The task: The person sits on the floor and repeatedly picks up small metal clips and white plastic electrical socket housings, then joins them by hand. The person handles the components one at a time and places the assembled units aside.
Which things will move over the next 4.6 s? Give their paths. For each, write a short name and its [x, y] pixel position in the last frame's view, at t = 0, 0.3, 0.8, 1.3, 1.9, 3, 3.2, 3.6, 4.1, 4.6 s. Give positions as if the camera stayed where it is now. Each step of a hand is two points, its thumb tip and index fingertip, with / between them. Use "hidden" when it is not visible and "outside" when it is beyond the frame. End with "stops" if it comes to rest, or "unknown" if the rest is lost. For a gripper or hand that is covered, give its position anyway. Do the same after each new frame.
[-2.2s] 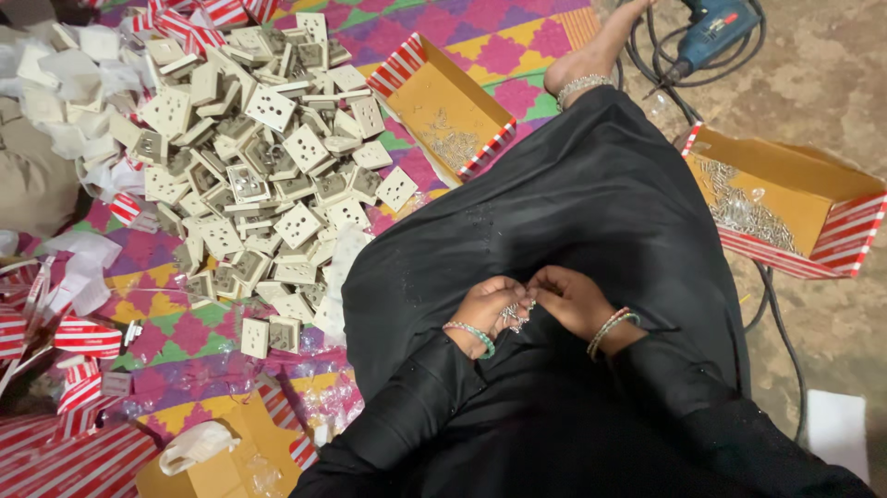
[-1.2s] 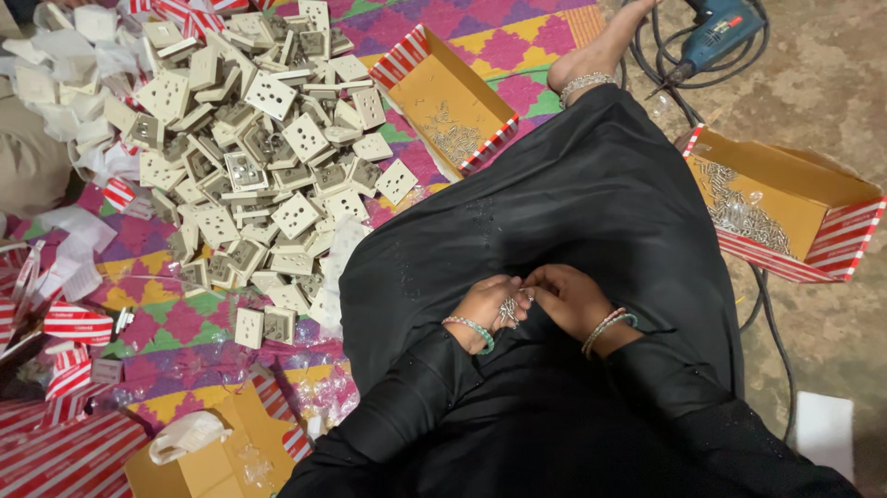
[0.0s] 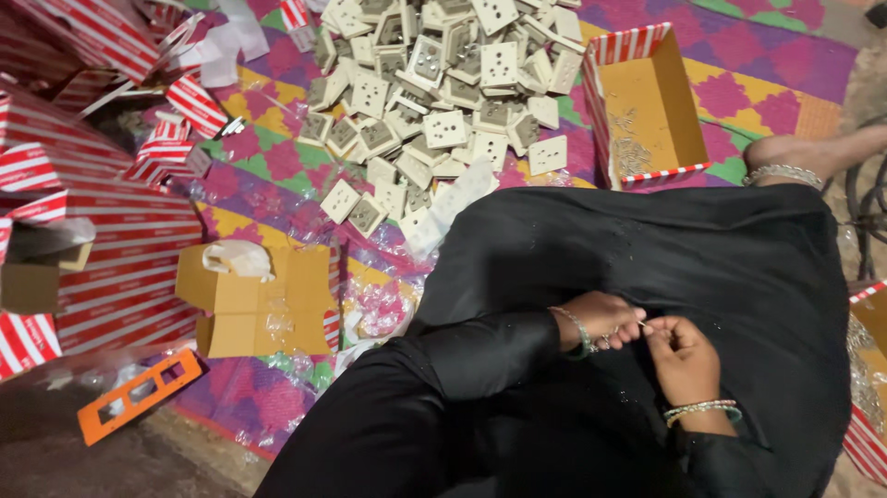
left hand: [641, 312]/[634, 330] [644, 315]/[637, 329] [647, 314]/[638, 329] [639, 292]/[642, 322] [642, 297]/[647, 325] [652, 327]/[649, 334] [648, 325]/[647, 332] [644, 323]/[646, 334] [647, 323]/[647, 334] [652, 329]/[646, 333]
right hand: [650, 330]/[648, 327] [649, 328]/[650, 326] [654, 331]/[654, 330] [696, 332]/[689, 328] [640, 340]/[641, 335] [657, 335]/[659, 328] stops

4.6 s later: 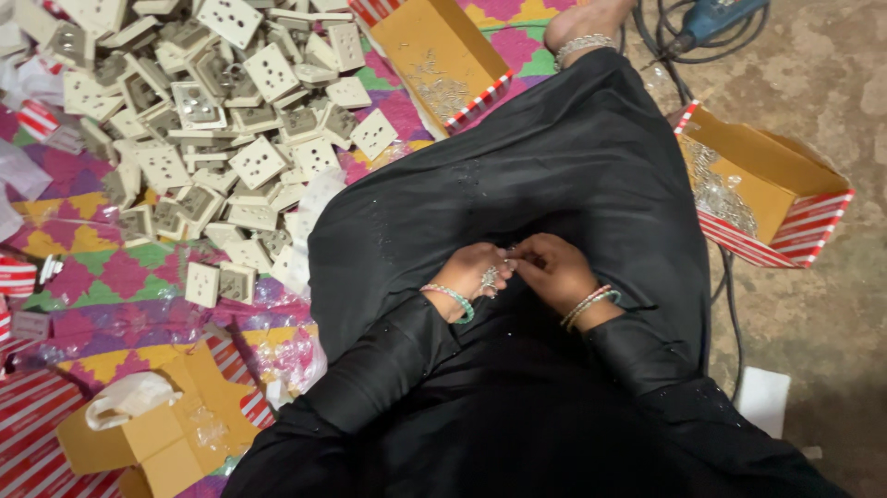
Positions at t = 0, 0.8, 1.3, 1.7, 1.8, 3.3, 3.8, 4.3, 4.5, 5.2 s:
handful of small metal screws: [489, 277] [489, 278] [490, 280] [489, 281] [489, 280] [490, 277] [487, 282] [483, 286] [483, 289] [478, 302]
left hand: [507, 256]/[506, 261] [500, 254]/[505, 263] [497, 250]/[505, 261] [499, 251]/[506, 261] [499, 250]/[505, 261] [495, 237]/[512, 252] [503, 251]/[506, 261] [502, 256]/[502, 263] [501, 258]/[502, 271] [498, 268]/[497, 277]
right hand: [515, 262]/[514, 253] [518, 268]/[515, 259] [514, 268]/[515, 263] [517, 261]/[520, 256] [518, 262]/[520, 256] [509, 272]/[498, 266] [509, 261]/[513, 255] [508, 267]/[510, 260] [509, 271]/[510, 260] [508, 281]/[505, 279]

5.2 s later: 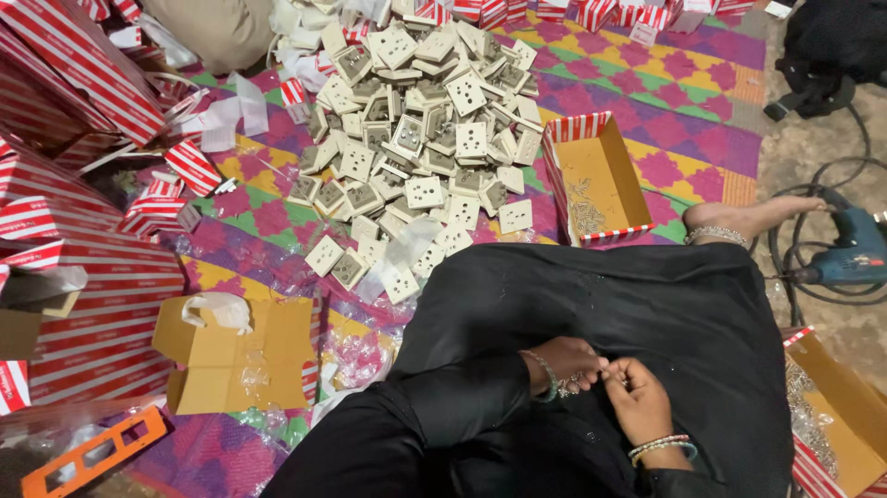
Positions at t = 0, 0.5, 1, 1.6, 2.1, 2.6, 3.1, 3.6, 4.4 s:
left hand: [602, 365]/[596, 374] [608, 363]/[603, 378] [614, 360]/[607, 378] [616, 352]/[609, 370] [619, 358]/[609, 372] [624, 362]/[612, 373] [616, 353]/[606, 368] [617, 357]/[605, 367] [611, 376]/[600, 397]
right hand: [609, 379]/[607, 377] [614, 381]/[613, 378] [612, 370]/[613, 371] [608, 358]/[611, 359] [613, 351]/[611, 351] [632, 371]/[626, 371] [613, 358]/[612, 356] [618, 370]/[617, 368] [621, 395]/[616, 395]

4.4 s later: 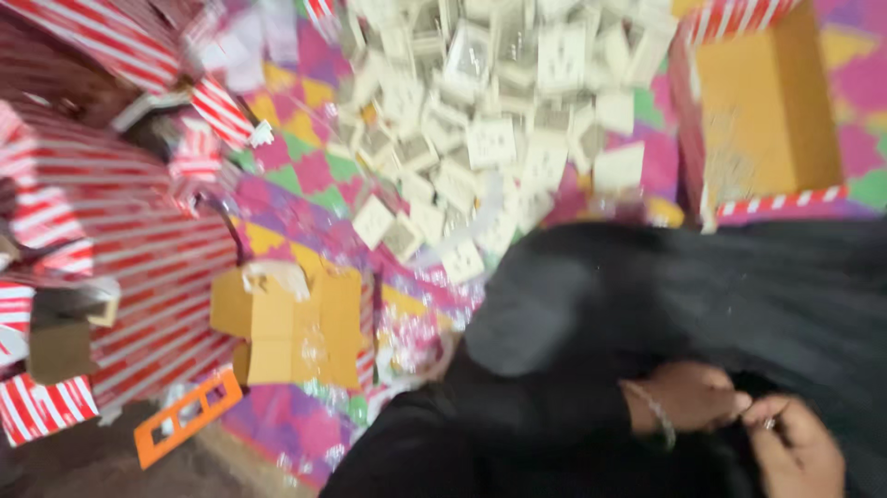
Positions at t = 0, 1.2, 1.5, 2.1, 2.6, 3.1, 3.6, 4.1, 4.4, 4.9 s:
handful of small metal screws: hidden hidden [691, 443] [684, 447] [677, 450] [667, 437] [662, 431] [669, 434] [670, 442] [681, 444]
left hand: [751, 405]/[726, 422] [749, 433]/[734, 470] [740, 422]/[724, 446] [724, 433]/[717, 437] [713, 427]/[712, 442] [702, 417]/[697, 428] [697, 411]/[691, 422] [703, 416]/[695, 429] [710, 423]/[700, 428] [711, 403]/[718, 419]
right hand: [758, 423]/[752, 422] [706, 440]/[724, 452] [720, 442]/[722, 437] [726, 449]/[726, 431] [725, 454]/[726, 444] [722, 452]/[722, 448] [722, 452]/[722, 448] [729, 449]/[731, 451] [723, 458]/[724, 449] [744, 456]/[739, 444]

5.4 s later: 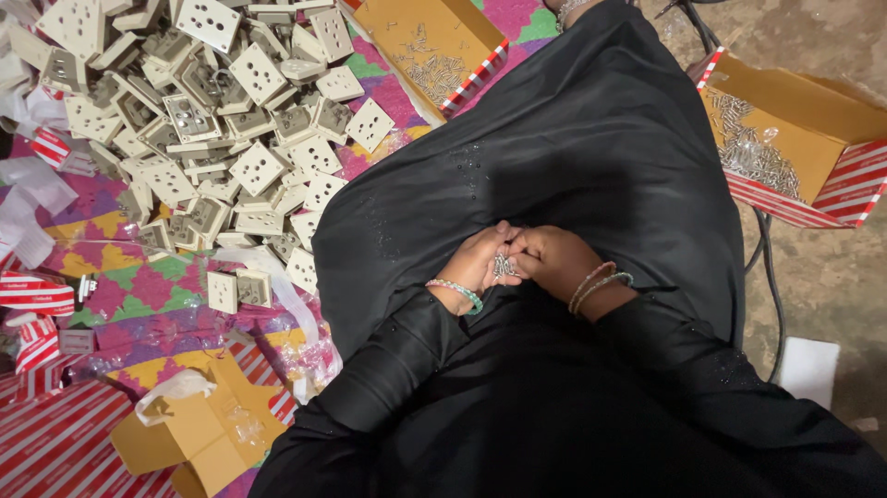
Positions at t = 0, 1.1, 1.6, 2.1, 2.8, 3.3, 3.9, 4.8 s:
left hand: [501, 221]/[523, 231] [503, 241]/[509, 235] [508, 237]/[512, 249] [510, 237]/[513, 248] [504, 232]/[514, 247] [508, 235]/[519, 249] [509, 232]/[515, 241] [493, 241]/[509, 228]
right hand: [511, 258]/[509, 255] [528, 237]/[530, 238] [519, 245]/[519, 242] [525, 245]/[522, 243] [526, 243]/[527, 240] [530, 240]/[530, 237] [537, 246]/[536, 243] [516, 263]/[517, 263]

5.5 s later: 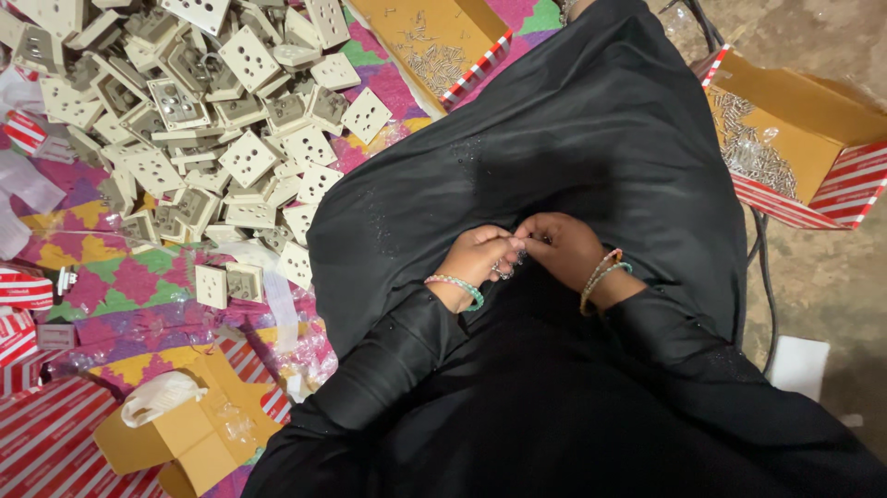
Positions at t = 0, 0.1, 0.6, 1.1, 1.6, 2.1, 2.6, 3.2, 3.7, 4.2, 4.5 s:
left hand: [517, 241]/[518, 245] [514, 240]/[516, 244] [491, 230]/[503, 229] [492, 232]/[504, 232] [493, 232]/[505, 232] [506, 234]/[512, 237] [509, 237]/[511, 241] [514, 232]/[515, 234] [520, 235]/[517, 244] [518, 235]/[517, 244] [525, 235]/[518, 252]
right hand: [517, 242]/[516, 242] [519, 243]/[516, 241] [537, 233]/[529, 233] [526, 243]/[529, 244] [541, 242]/[544, 239] [524, 229]/[523, 223] [515, 238]/[515, 228] [522, 244]/[527, 235] [523, 247]/[528, 243] stops

